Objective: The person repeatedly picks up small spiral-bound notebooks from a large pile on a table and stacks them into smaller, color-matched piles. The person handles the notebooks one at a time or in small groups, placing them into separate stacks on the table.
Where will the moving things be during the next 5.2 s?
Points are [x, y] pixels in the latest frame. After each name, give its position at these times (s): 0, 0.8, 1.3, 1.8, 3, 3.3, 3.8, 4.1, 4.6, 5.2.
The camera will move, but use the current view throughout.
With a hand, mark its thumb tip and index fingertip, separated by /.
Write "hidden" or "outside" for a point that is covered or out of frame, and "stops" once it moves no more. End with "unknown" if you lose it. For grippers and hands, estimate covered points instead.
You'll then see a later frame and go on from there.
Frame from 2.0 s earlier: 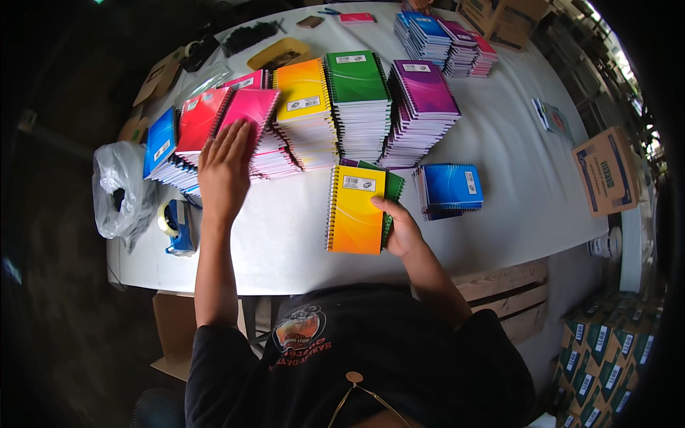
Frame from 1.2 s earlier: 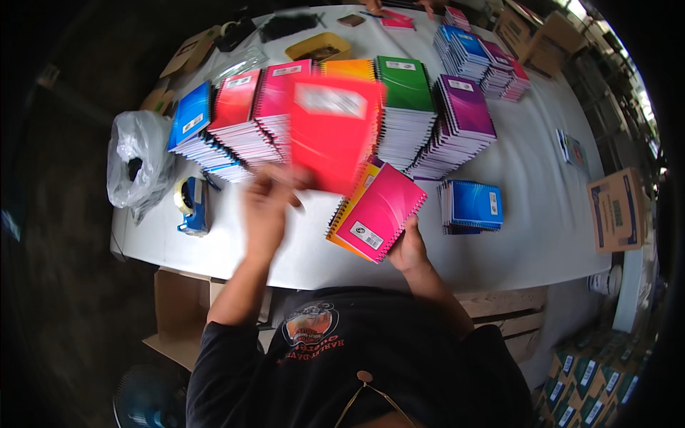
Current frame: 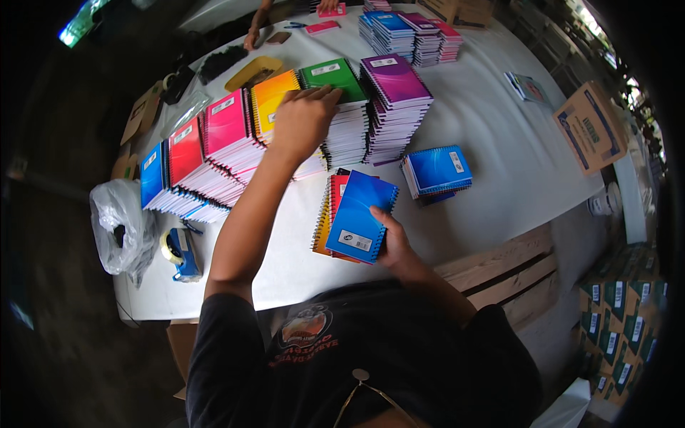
bundle of spiral notebooks: [356, 218] [357, 218] [321, 253] [331, 249] [315, 262] [315, 233] [306, 243] [320, 245] [381, 207] [435, 160]
green spiral notebook: [333, 81] [341, 191] hidden hidden hidden hidden hidden hidden hidden hidden
red spiral notebook: [185, 150] [185, 150] [185, 150] [185, 150] [319, 259] [319, 231] hidden hidden hidden hidden
blue spiral notebook: [152, 174] [152, 174] [152, 174] [152, 174] [150, 177] [136, 195] [304, 255] [336, 240] [381, 217] hidden
left hand: [335, 109]/[337, 87] [323, 225]/[335, 205] [321, 269]/[307, 230] [331, 266]/[324, 238] [187, 193]/[172, 169] [140, 212]/[130, 201] [291, 264]/[278, 215] [320, 263]/[307, 228] [379, 250]/[374, 219] [451, 170]/[425, 176]
right hand: [374, 206]/[355, 202] [380, 194]/[350, 191] [319, 276]/[324, 225] [323, 267]/[333, 235] [329, 232]/[305, 241] [334, 219]/[314, 220] [314, 263]/[317, 215] [315, 269]/[331, 226] [391, 249]/[408, 204] [458, 170]/[452, 167]

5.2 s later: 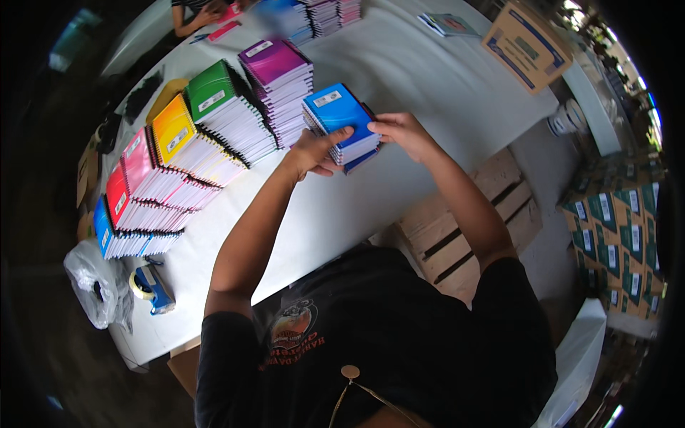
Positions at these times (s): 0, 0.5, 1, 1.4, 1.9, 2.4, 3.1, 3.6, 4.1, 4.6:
bundle of spiral notebooks: hidden hidden hidden [290, 58] [299, 126] [299, 175] [247, 212] [241, 250] [233, 227] [235, 254]
purple spiral notebook: [274, 61] [270, 57] [266, 61] [291, 56] hidden hidden hidden hidden hidden hidden
green spiral notebook: [211, 90] [211, 90] [211, 90] [211, 90] [303, 125] [302, 165] hidden hidden hidden hidden
yellow spiral notebook: [173, 128] [173, 128] [173, 128] [173, 128] [173, 128] [286, 199] [259, 231] [228, 226] hidden hidden
pink spiral notebook: [137, 159] [137, 159] [137, 159] [137, 159] [137, 159] [137, 159] [229, 203] [261, 262] [237, 252] hidden
red spiral notebook: [117, 193] [117, 193] [117, 193] [117, 193] [117, 193] [117, 193] [117, 193] [116, 192] [205, 221] [237, 257]
left hand: [355, 128]/[338, 142] [296, 73]/[289, 54] [278, 83]/[275, 70] [270, 84]/[248, 57] [290, 161]/[290, 130] [234, 197]/[240, 183] [214, 241]/[219, 234] [143, 200]/[128, 181] [172, 249]/[168, 253] [112, 246]/[103, 235]
right hand: [368, 125]/[365, 124] [300, 56]/[302, 55] [287, 42]/[287, 50] [293, 48]/[281, 54] [313, 86]/[285, 106] [290, 142]/[272, 170] [267, 156]/[229, 188] [233, 220]/[224, 234] [247, 199]/[233, 195] [232, 239]/[228, 236]

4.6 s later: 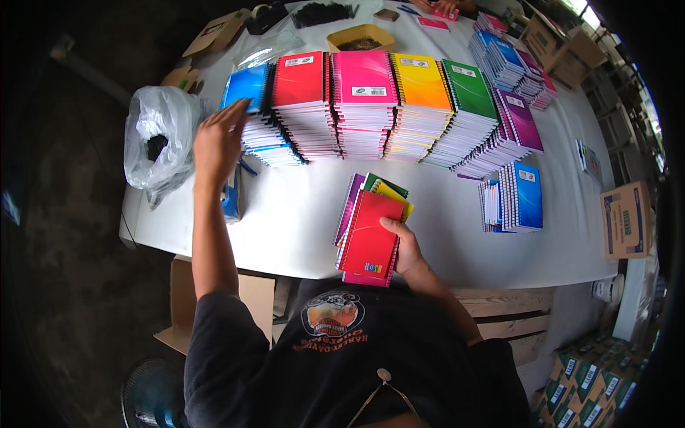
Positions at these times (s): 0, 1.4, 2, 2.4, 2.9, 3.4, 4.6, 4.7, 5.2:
bundle of spiral notebooks: [372, 230] [384, 222] [381, 213] [386, 218] [379, 218] [384, 234] [411, 246] [413, 251] [429, 224]
blue spiral notebook: [245, 90] [377, 233] [379, 233] [380, 232] [382, 232] hidden [422, 267] [419, 279] hidden
pink spiral notebook: [364, 78] [364, 78] [364, 78] [364, 78] [364, 78] [364, 78] [414, 238] [414, 229] [422, 215]
left hand: [239, 118]/[237, 97] [362, 230]/[344, 185] [379, 241]/[357, 195] [369, 238]/[349, 203] [378, 244]/[352, 203] [385, 253]/[369, 207] [398, 194]/[412, 186] [386, 169]/[408, 155] [467, 119]/[474, 99]
right hand: [386, 217]/[372, 209] [384, 238]/[387, 200] [386, 238]/[403, 197] [388, 239]/[408, 189] [382, 239]/[399, 197] [375, 253]/[392, 214] [437, 219]/[401, 217] [429, 231]/[402, 222] [431, 231]/[415, 198]

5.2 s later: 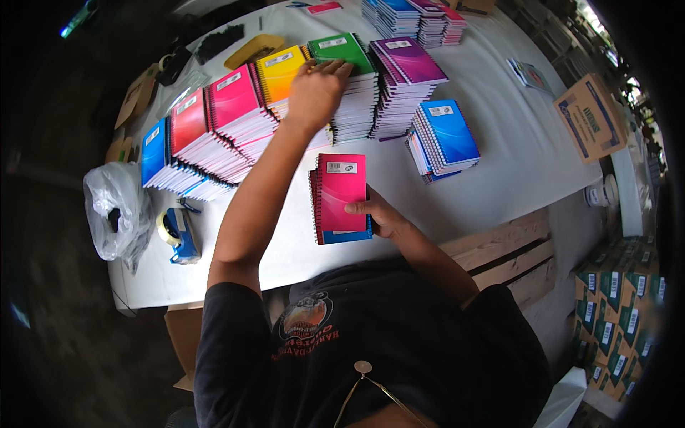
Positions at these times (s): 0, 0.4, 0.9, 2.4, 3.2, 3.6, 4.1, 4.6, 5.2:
bundle of spiral notebooks: [341, 200] [345, 221] [330, 209] [339, 221] [461, 114] [458, 120] stops
bundle of spiral notebooks: hidden hidden hidden hidden hidden hidden hidden [384, 134] [375, 163]
green spiral notebook: [341, 55] [347, 202] [329, 201] hidden hidden hidden hidden hidden hidden
blue spiral notebook: [153, 151] [153, 151] [162, 160] hidden [461, 110] hidden hidden hidden hidden
purple spiral notebook: [409, 61] [409, 61] [409, 61] [409, 61] [409, 61] [409, 61] [401, 59] [385, 134] [364, 137]
green spiral notebook: hidden [345, 57] [345, 57] [345, 57] [345, 57] [345, 57] [345, 57] [348, 54] [376, 170]
left hand: [347, 84]/[348, 62] [307, 148]/[329, 143] [191, 198]/[189, 181] [338, 239]/[326, 204] [432, 110]/[410, 86] [415, 92]/[393, 81] [397, 79]/[401, 68] [359, 77]/[360, 45] [309, 135]/[288, 111]
right hand: [348, 206]/[332, 179] [379, 179]/[339, 193] [343, 191]/[322, 195] [329, 243]/[347, 194] [452, 133]/[447, 130] [478, 142]/[464, 125] [415, 46]/[418, 52] [408, 147]/[376, 146] [371, 184]/[364, 167]

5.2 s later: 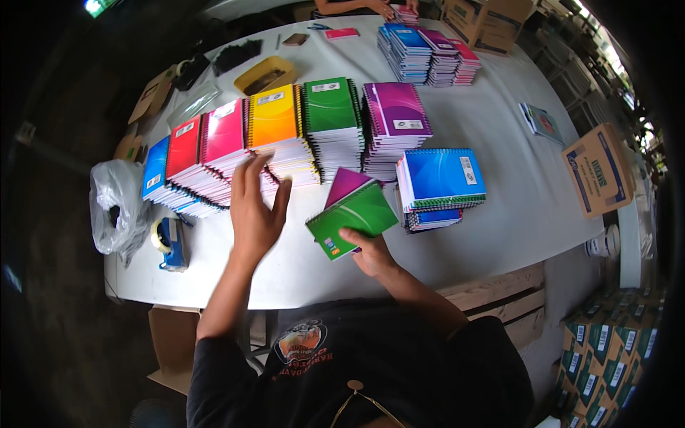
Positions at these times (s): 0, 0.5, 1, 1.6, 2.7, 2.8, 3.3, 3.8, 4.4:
bundle of spiral notebooks: [352, 212] [339, 251] [319, 254] [303, 256] [308, 245] [313, 248] [321, 261] [356, 286] [351, 266]
yellow spiral notebook: [273, 116] [330, 236] [321, 264] [303, 297] hidden hidden hidden hidden hidden
pink spiral notebook: [225, 131] [225, 131] [225, 131] [295, 256] hidden hidden hidden hidden hidden
red spiral notebook: [184, 147] [184, 147] [184, 147] [184, 147] [296, 249] [303, 250] [322, 260] hidden hidden
red spiral notebook: hidden hidden hidden hidden [320, 203] [335, 227] [335, 227] [367, 233] [343, 262]
pink spiral notebook: hidden hidden hidden [215, 138] [220, 133] [228, 149] [278, 234] [353, 288] hidden
left hand: [288, 181]/[269, 156] [288, 208]/[293, 205] [238, 194]/[234, 180] [172, 210]/[171, 204] [246, 155]/[237, 126] [237, 158]/[235, 136] [271, 250]/[270, 246] [353, 243]/[358, 219] [339, 273]/[340, 260]
right hand: [344, 233]/[342, 214] [354, 222]/[326, 226] [340, 228]/[313, 230] [320, 231]/[299, 232] [314, 243]/[313, 226] [320, 241]/[318, 228] [356, 235]/[324, 230] [370, 284]/[363, 270] [362, 270]/[367, 250]

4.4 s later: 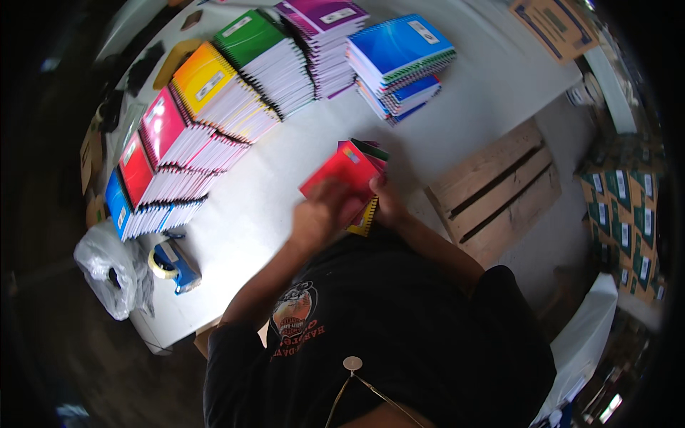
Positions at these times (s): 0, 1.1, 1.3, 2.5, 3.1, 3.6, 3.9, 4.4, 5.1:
bundle of spiral notebooks: [351, 184] [313, 189] [314, 192] [325, 167] [318, 192] [321, 190] [311, 196] [303, 195] [297, 199]
red spiral notebook: [340, 180] hidden hidden [324, 165] hidden hidden hidden hidden hidden
yellow spiral notebook: [203, 78] [203, 78] [203, 78] [301, 121] [314, 162] [322, 189] [312, 195] [304, 194] hidden
blue spiral notebook: [118, 202] [118, 202] [118, 202] [118, 202] [118, 202] [118, 202] [112, 205] [114, 223] [299, 199]
left hand: [343, 197]/[337, 183] [321, 206]/[308, 184] [322, 203]/[306, 184] [267, 162]/[253, 172] [325, 200]/[304, 171] [259, 207]/[237, 187] [144, 220]/[114, 216] [127, 253]/[114, 252] [149, 247]/[133, 240]
right hand: [364, 182]/[359, 162] [314, 208]/[315, 173] [316, 210]/[313, 181] [340, 151]/[325, 132] [317, 214]/[319, 168] [325, 193]/[316, 180] [315, 195]/[306, 187] [306, 189]/[298, 184] [300, 190]/[293, 186]

